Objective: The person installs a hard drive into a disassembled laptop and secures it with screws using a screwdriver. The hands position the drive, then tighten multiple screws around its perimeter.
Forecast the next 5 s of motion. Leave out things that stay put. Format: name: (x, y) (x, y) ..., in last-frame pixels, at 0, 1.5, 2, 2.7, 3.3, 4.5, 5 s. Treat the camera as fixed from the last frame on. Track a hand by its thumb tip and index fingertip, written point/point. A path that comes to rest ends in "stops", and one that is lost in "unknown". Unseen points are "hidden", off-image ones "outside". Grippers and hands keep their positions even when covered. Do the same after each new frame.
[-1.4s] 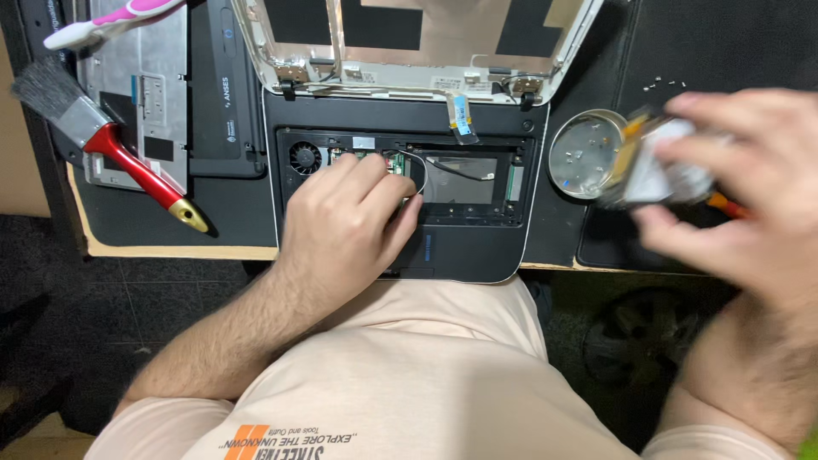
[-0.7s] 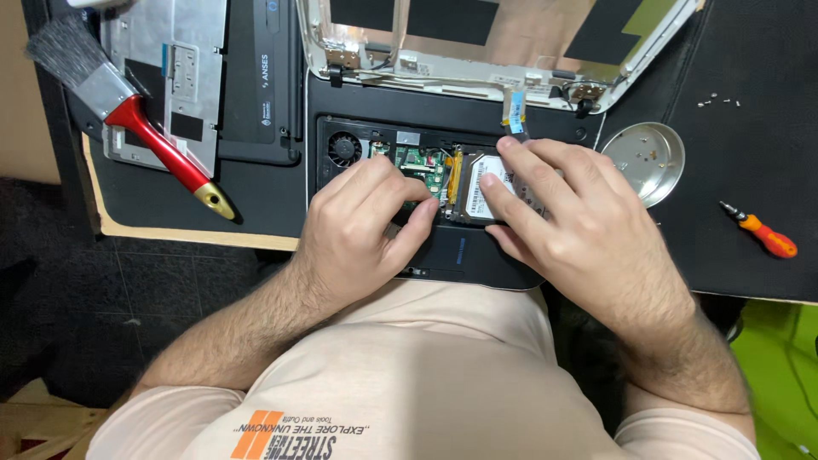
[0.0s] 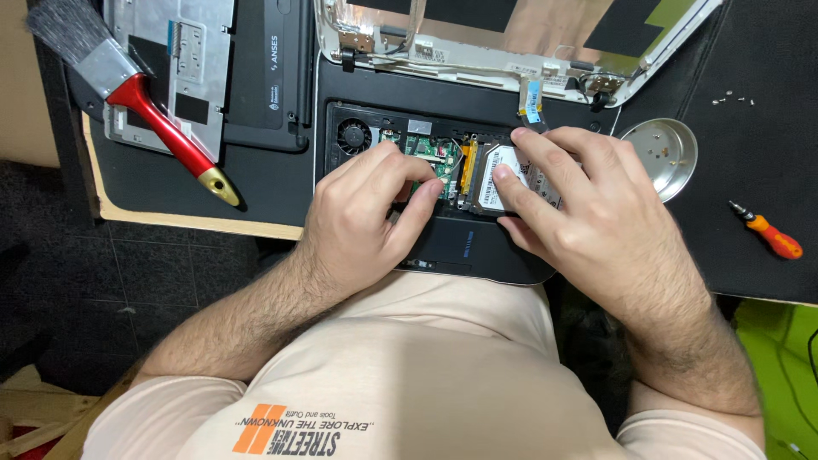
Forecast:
small wireless card with white label: hidden hidden hidden hidden hidden (396, 230) (423, 233)
left hand: (433, 178)/(425, 184) (437, 183)/(427, 193) (450, 193)/(438, 196) (459, 204)/(452, 193) (437, 186)/(437, 190) (384, 232)/(394, 215) (423, 249)/(423, 215)
right hand: (512, 203)/(506, 171) (520, 201)/(519, 186) (504, 262)/(514, 244) (530, 222)/(554, 192) (481, 206)/(471, 190) (433, 237)/(430, 222) (437, 243)/(428, 242)

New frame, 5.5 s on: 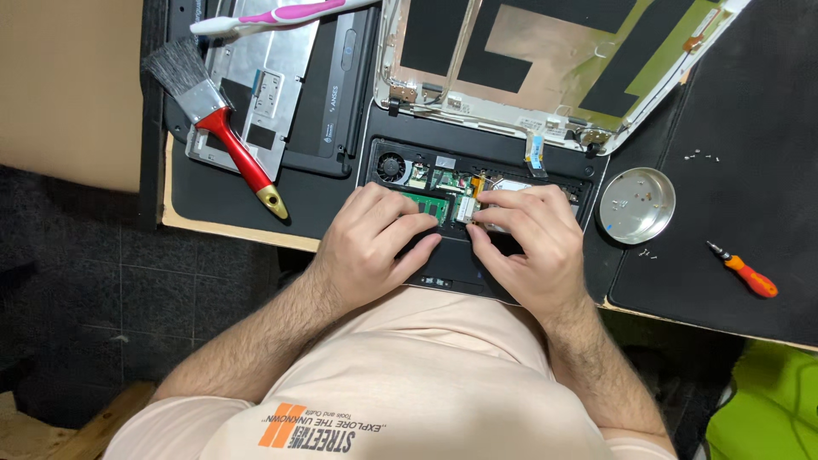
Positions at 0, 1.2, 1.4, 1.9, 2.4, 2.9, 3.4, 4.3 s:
orange and red screwdriver: (745, 272) (745, 272) (745, 272) (745, 272) (745, 272) (747, 270) (763, 244) (705, 222)
left hand: (437, 232)/(435, 222) (437, 231)/(433, 227) (438, 230)/(433, 225) (463, 245)/(463, 218) (470, 244)/(477, 217) (469, 230)/(453, 236) (465, 229)/(473, 219) (469, 237)/(477, 215)
right hand: (474, 214)/(473, 213) (469, 215)/(468, 212) (467, 220)/(471, 212) (498, 219)/(486, 224) (535, 270)/(528, 272) (744, 276)/(757, 273) (774, 247)/(768, 238) (683, 211)/(710, 217)

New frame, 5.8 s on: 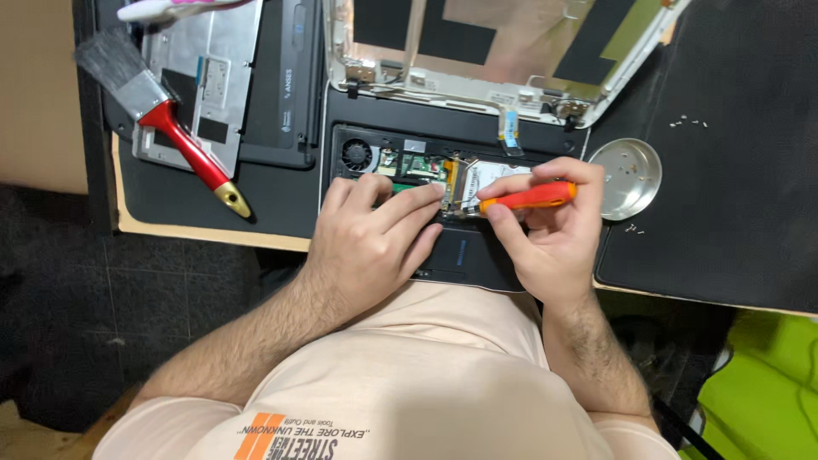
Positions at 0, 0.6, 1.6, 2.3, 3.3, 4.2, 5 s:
orange and red screwdriver: (524, 198) (512, 198) (511, 199) (512, 205) (453, 215) (457, 215) (464, 214)
right hand: (493, 205)/(539, 179) (486, 201)/(528, 177) (485, 199)/(526, 183) (486, 208)/(531, 191) (450, 232)/(496, 237) (463, 228)/(495, 214) (485, 226)/(496, 207)

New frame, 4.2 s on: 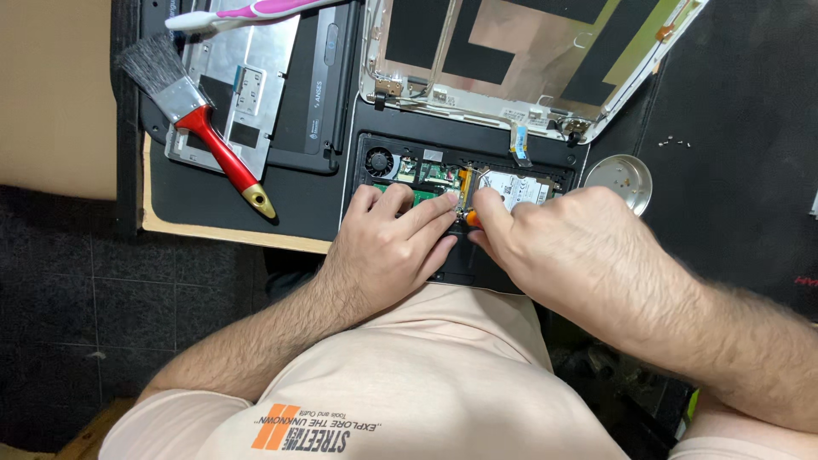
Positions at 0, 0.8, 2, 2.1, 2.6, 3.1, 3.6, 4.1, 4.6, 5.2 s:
orange and red screwdriver: (474, 218) (480, 219) hidden hidden (558, 211) (508, 235) (492, 227) (497, 238) (483, 228) (472, 223)
left hand: (456, 235)/(452, 214) (457, 236)/(456, 212) (455, 233)/(454, 213) (457, 232)/(452, 218) (451, 228)/(446, 223) (449, 217)/(438, 219) (465, 186)/(453, 207) (460, 195)/(458, 193) (451, 204)/(447, 200) (448, 207)/(447, 202)
right hand: (479, 232)/(509, 219) (498, 229)/(509, 212) (498, 227)/(499, 243) (482, 232)/(490, 243) (523, 232)/(555, 198) (492, 202)/(489, 203) (485, 194)/(492, 201) (482, 202)/(478, 198) (477, 198)/(477, 198) (482, 195)/(481, 200)

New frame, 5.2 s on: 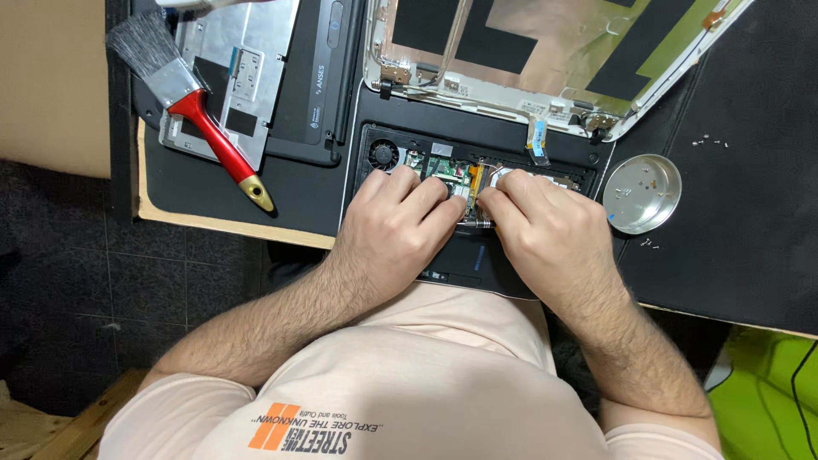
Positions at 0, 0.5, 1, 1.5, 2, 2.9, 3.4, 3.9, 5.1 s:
orange and red screwdriver: (482, 224) (480, 226) (488, 228) (493, 225) (514, 232) (487, 228) (484, 227) (490, 228) (517, 255)
left hand: (457, 206)/(456, 201) (465, 214)/(469, 197) (474, 219)/(472, 198) (468, 219)/(468, 203) (468, 195)/(472, 190) (465, 207)/(461, 204) (465, 207)/(471, 197) (467, 215)/(468, 201) (473, 220)/(480, 200)
right hand: (494, 194)/(493, 199) (490, 201)/(495, 203) (494, 204)/(494, 199) (499, 197)/(496, 194) (497, 199)/(496, 198) (497, 197)/(491, 198) (497, 198)/(495, 201) (496, 203)/(492, 199) (493, 239)/(494, 220)

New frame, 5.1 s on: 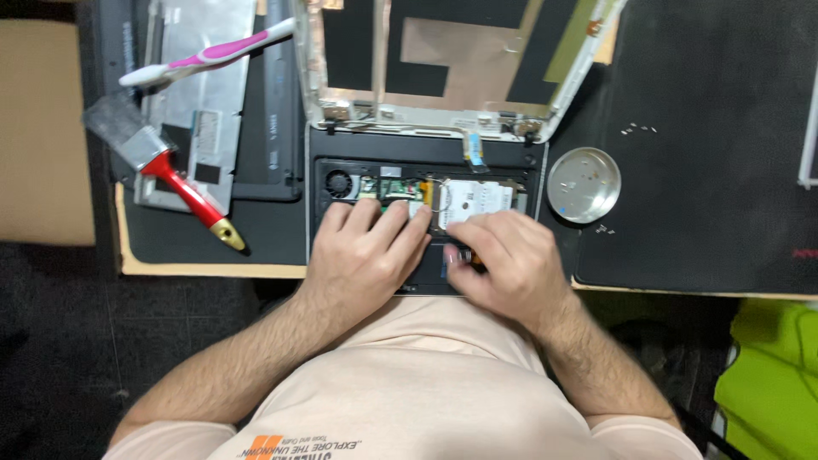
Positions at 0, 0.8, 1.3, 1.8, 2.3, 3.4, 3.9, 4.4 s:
orange and red screwdriver: (472, 257) (647, 203) (631, 198) (641, 200) (546, 211) (516, 221) (512, 227) (510, 228)
left hand: (424, 230)/(427, 211) (431, 228)/(430, 213) (425, 227)/(434, 212) (427, 230)/(434, 209) (452, 226)/(447, 209) (443, 224)/(444, 222) (441, 223)/(444, 220) (443, 227)/(444, 214)
right hand: (449, 246)/(445, 228) (647, 199)/(679, 186) (621, 184)/(655, 171) (638, 188)/(674, 172) (559, 211)/(574, 166) (516, 222)/(543, 181) (510, 228)/(538, 187) (501, 235)/(540, 186)

